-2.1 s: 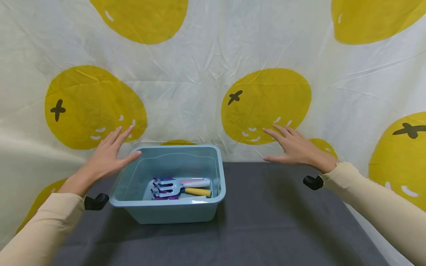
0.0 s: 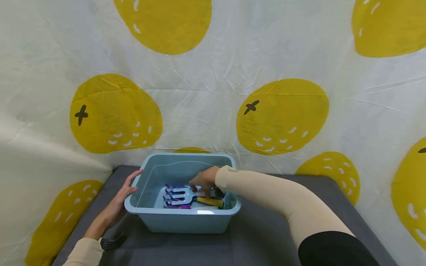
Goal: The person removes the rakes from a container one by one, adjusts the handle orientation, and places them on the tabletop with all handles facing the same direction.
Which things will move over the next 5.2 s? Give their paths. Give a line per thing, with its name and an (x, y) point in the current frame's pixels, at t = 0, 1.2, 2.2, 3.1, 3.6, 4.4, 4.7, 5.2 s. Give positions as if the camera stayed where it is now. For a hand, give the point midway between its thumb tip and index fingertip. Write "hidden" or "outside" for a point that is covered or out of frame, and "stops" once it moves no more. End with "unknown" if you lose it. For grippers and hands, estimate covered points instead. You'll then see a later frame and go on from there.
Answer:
light blue rake with white handle: (192, 193) (194, 180) (257, 149) (302, 181) (311, 189) stops
right hand: (206, 197) (204, 182) (266, 155) (310, 187) (319, 194) (320, 194) (318, 183) (293, 158)

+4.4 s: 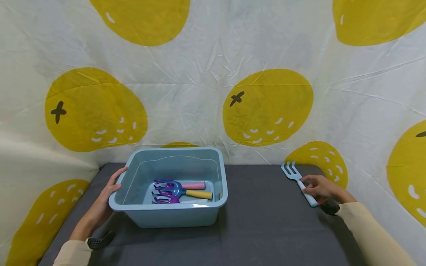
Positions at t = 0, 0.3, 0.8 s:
right hand: (307, 187) (305, 176) (279, 152)

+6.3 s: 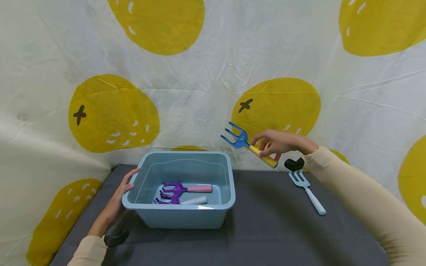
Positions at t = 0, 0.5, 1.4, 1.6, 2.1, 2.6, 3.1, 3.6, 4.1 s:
blue rake with yellow handle: (250, 146) (272, 163) (289, 188) (291, 189) stops
right hand: (260, 152) (280, 169) (296, 192) (299, 194) (299, 194) (300, 194) (284, 173) (261, 157) (234, 150)

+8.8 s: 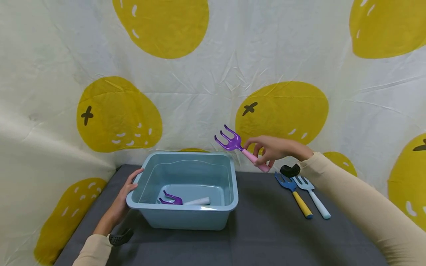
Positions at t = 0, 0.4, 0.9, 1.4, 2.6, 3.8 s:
purple rake with pink handle: (242, 150) (262, 161) (274, 182) (277, 193) stops
right hand: (254, 158) (271, 169) (281, 190) (284, 201) (283, 190) (250, 151)

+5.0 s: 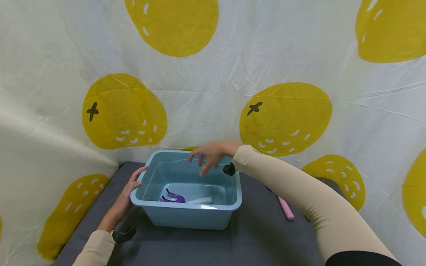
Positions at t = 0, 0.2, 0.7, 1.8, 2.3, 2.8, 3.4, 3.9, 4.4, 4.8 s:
light blue rake with white handle: (187, 202) (187, 202) (187, 202) (186, 202) (185, 202) (183, 201) (184, 191) (182, 179) (182, 169) (185, 156)
purple rake with pink handle: (183, 202) (183, 202) (183, 202) (183, 202) (179, 202) (178, 201) (182, 200) (180, 190) (178, 182) (179, 172)
right hand: (198, 170) (193, 180) (191, 199) (198, 204) (194, 205) (194, 202) (196, 193) (194, 181) (193, 171) (195, 163)

